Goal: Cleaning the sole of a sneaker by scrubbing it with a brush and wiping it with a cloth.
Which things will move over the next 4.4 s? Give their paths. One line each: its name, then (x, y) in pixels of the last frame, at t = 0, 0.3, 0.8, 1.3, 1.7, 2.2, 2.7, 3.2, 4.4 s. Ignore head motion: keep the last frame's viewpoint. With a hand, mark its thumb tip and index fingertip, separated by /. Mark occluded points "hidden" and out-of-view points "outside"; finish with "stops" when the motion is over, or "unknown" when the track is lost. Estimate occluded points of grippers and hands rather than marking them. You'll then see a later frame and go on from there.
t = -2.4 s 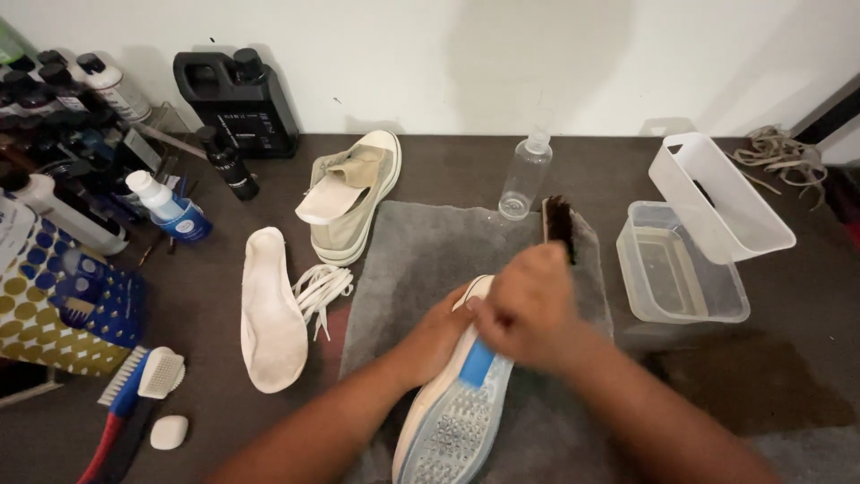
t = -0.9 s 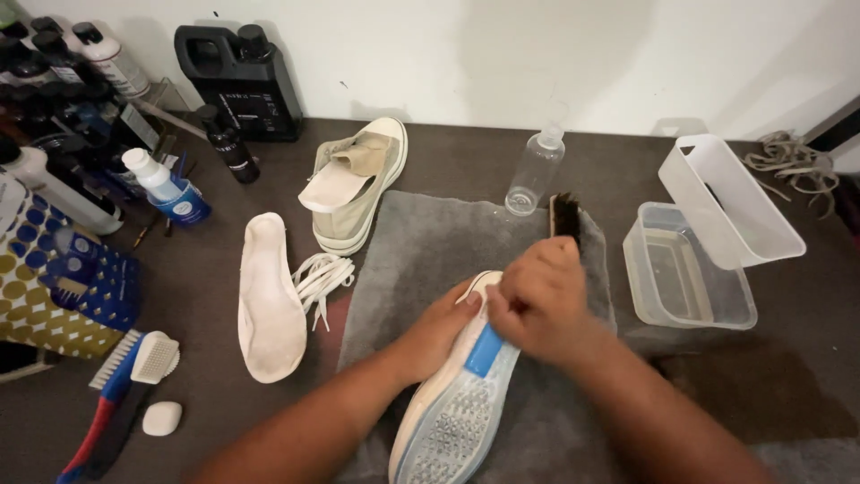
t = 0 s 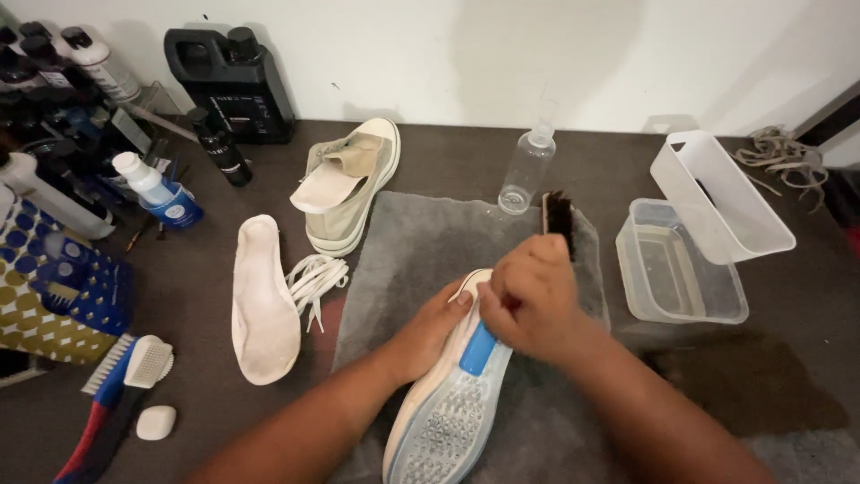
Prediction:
sneaker with translucent blue sole: (447, 390) (457, 381) (454, 381) (449, 380) (460, 353) (463, 360) (470, 368) (471, 373) (465, 374)
blue and red scrub brush: (480, 347) (521, 282) (515, 302) (506, 322) (530, 316) (500, 330) (514, 305) (523, 295) (507, 339)
left hand: (488, 290)/(500, 276) (489, 298)/(505, 280) (483, 294)/(495, 278) (477, 288)/(490, 273) (442, 266)/(474, 269) (462, 278)/(486, 298) (470, 272)/(498, 309) (480, 284)/(500, 316) (470, 283)/(490, 315)
right hand: (478, 282)/(508, 308) (540, 221)/(559, 250) (523, 243)/(545, 267) (507, 262)/(537, 284) (543, 245)/(561, 273) (491, 271)/(521, 284) (517, 245)/(545, 270) (530, 234)/(558, 261) (500, 275)/(535, 298)

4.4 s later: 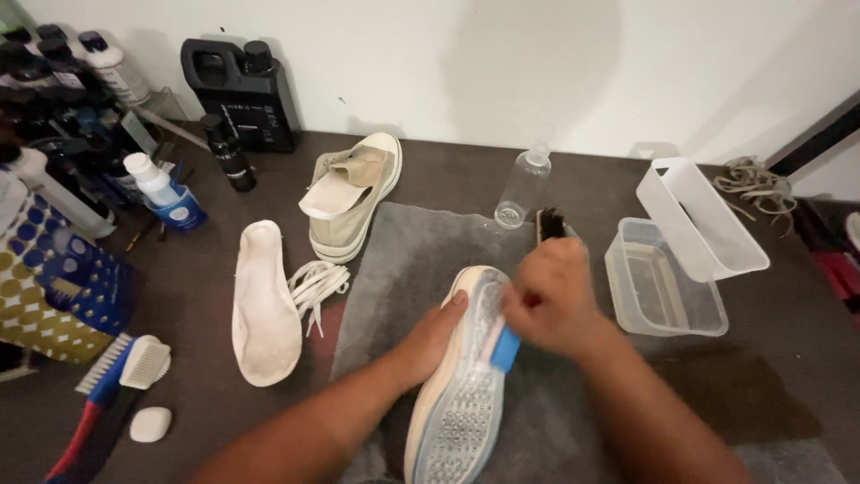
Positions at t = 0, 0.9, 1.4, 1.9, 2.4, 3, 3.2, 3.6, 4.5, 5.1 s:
blue and red scrub brush: (505, 346) (522, 324) (520, 322) (549, 291) (524, 286) (530, 299) (521, 321) (510, 331) (531, 303) (494, 352)
left hand: (468, 292)/(486, 325) (472, 298)/(492, 326) (469, 293)/(493, 325) (490, 280)/(507, 310) (504, 279)/(516, 316) (512, 280)/(527, 324) (508, 282)/(522, 325) (503, 279)/(516, 325) (501, 283)/(509, 328) (492, 274)/(502, 319)
right hand: (500, 284)/(533, 306) (524, 265)/(549, 288) (530, 272)/(561, 295) (555, 305)/(551, 289) (537, 252)/(553, 262) (535, 240)/(563, 265) (523, 262)/(554, 287) (508, 273)/(542, 297) (546, 247)/(572, 280) (489, 293)/(519, 313)

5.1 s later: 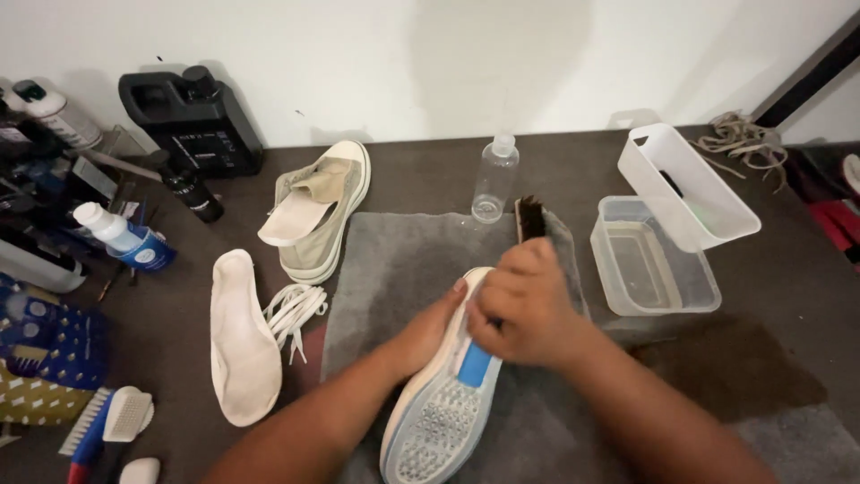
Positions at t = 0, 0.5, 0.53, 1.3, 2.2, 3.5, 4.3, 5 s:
sneaker with translucent blue sole: (442, 383) (446, 379) (449, 379) (446, 377) (451, 378) stops
blue and red scrub brush: (474, 362) (492, 346) (500, 333) (488, 355) (513, 319) (524, 296) (522, 298) (502, 344)
left hand: (470, 276)/(490, 317) (475, 269)/(496, 298) (477, 271)/(499, 300) (464, 272)/(493, 298) (476, 272)/(495, 317) (479, 272)/(500, 320) (484, 281)/(503, 321) (484, 287)/(495, 330)
right hand: (462, 301)/(497, 317) (484, 287)/(518, 303) (494, 276)/(526, 294) (478, 293)/(512, 310) (509, 260)/(543, 280) (521, 236)/(552, 261) (516, 240)/(545, 262) (486, 284)/(518, 301)

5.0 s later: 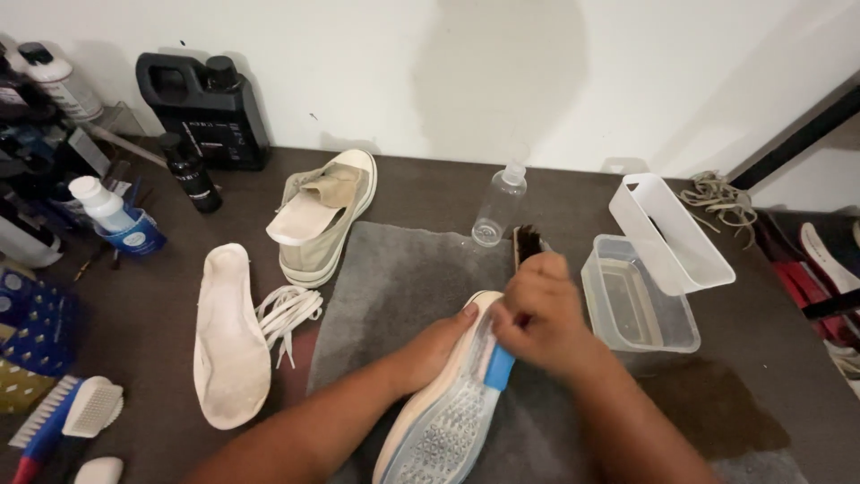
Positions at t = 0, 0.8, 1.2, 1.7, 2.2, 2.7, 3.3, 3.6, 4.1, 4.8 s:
blue and red scrub brush: (499, 366) (499, 359) (494, 360) (502, 357) (510, 346) (513, 337) (480, 391) (509, 344) (487, 375) (512, 344)
left hand: (481, 307)/(487, 351) (486, 309)/(498, 348) (474, 303)/(486, 343) (483, 309)/(497, 347) (496, 318)/(504, 360) (497, 311)/(507, 356) (488, 307)/(503, 347) (497, 311)/(508, 360) (491, 307)/(505, 347) (494, 316)/(512, 346)
right hand: (488, 304)/(517, 324) (491, 295)/(521, 322) (486, 297)/(516, 324) (496, 296)/(524, 320) (505, 287)/(529, 310) (516, 280)/(540, 302) (480, 321)/(507, 343) (517, 283)/(545, 311) (486, 310)/(517, 335) (530, 285)/(554, 316)

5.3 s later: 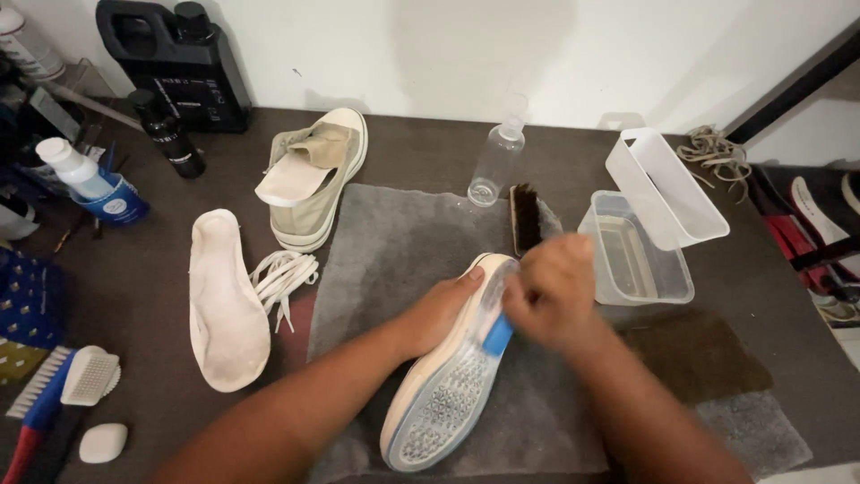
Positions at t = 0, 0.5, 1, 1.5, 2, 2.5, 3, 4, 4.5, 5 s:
blue and red scrub brush: (499, 335) (499, 350) (519, 318) (517, 328) (509, 353) (513, 350) (511, 336) (514, 301) (516, 293) (513, 323)
right hand: (505, 274)/(528, 300) (509, 290)/(535, 316) (537, 262)/(557, 292) (525, 268)/(548, 295) (504, 293)/(535, 313) (510, 290)/(538, 313) (510, 278)/(535, 295) (517, 242)/(542, 267) (525, 230)/(554, 259) (519, 267)/(543, 288)

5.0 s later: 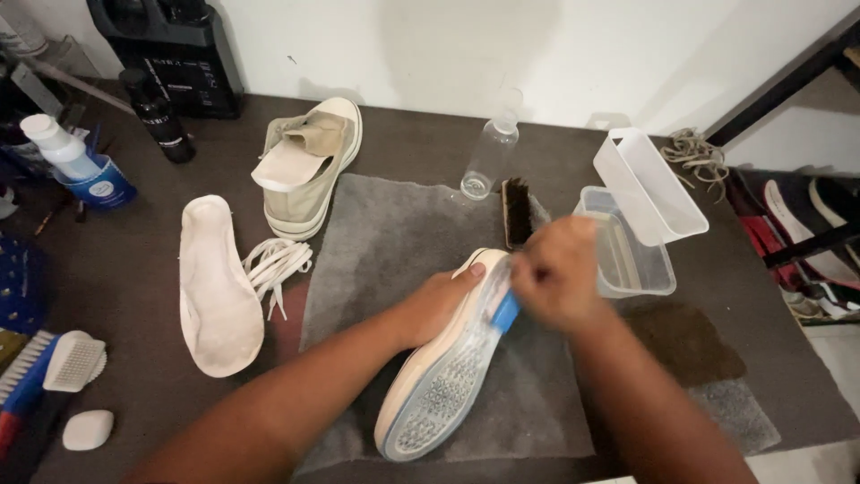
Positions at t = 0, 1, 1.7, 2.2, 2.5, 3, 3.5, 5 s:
sneaker with translucent blue sole: (445, 356) (443, 358) (437, 315) (436, 319) (434, 317) (434, 317) (431, 318) (444, 343)
blue and red scrub brush: (505, 311) (494, 359) (539, 284) (517, 246) (494, 261) (510, 280) (510, 280) hidden
brown cloth: (679, 346) (679, 346) (679, 346) (679, 346) (679, 346) (679, 346) (656, 348) (444, 238)
left hand: (492, 268)/(498, 301) (484, 267)/(491, 298) (423, 221)/(458, 232) (426, 221)/(456, 229) (428, 224)/(453, 232) (430, 224)/(459, 235) (423, 226)/(445, 229) (435, 247)/(467, 263)
right hand: (512, 256)/(535, 276) (498, 300)/(523, 325) (535, 252)/(530, 295) (524, 273)/(523, 254) (509, 290)/(509, 262) (645, 315)/(651, 314) (677, 346)/(726, 365) (462, 275)/(426, 242)

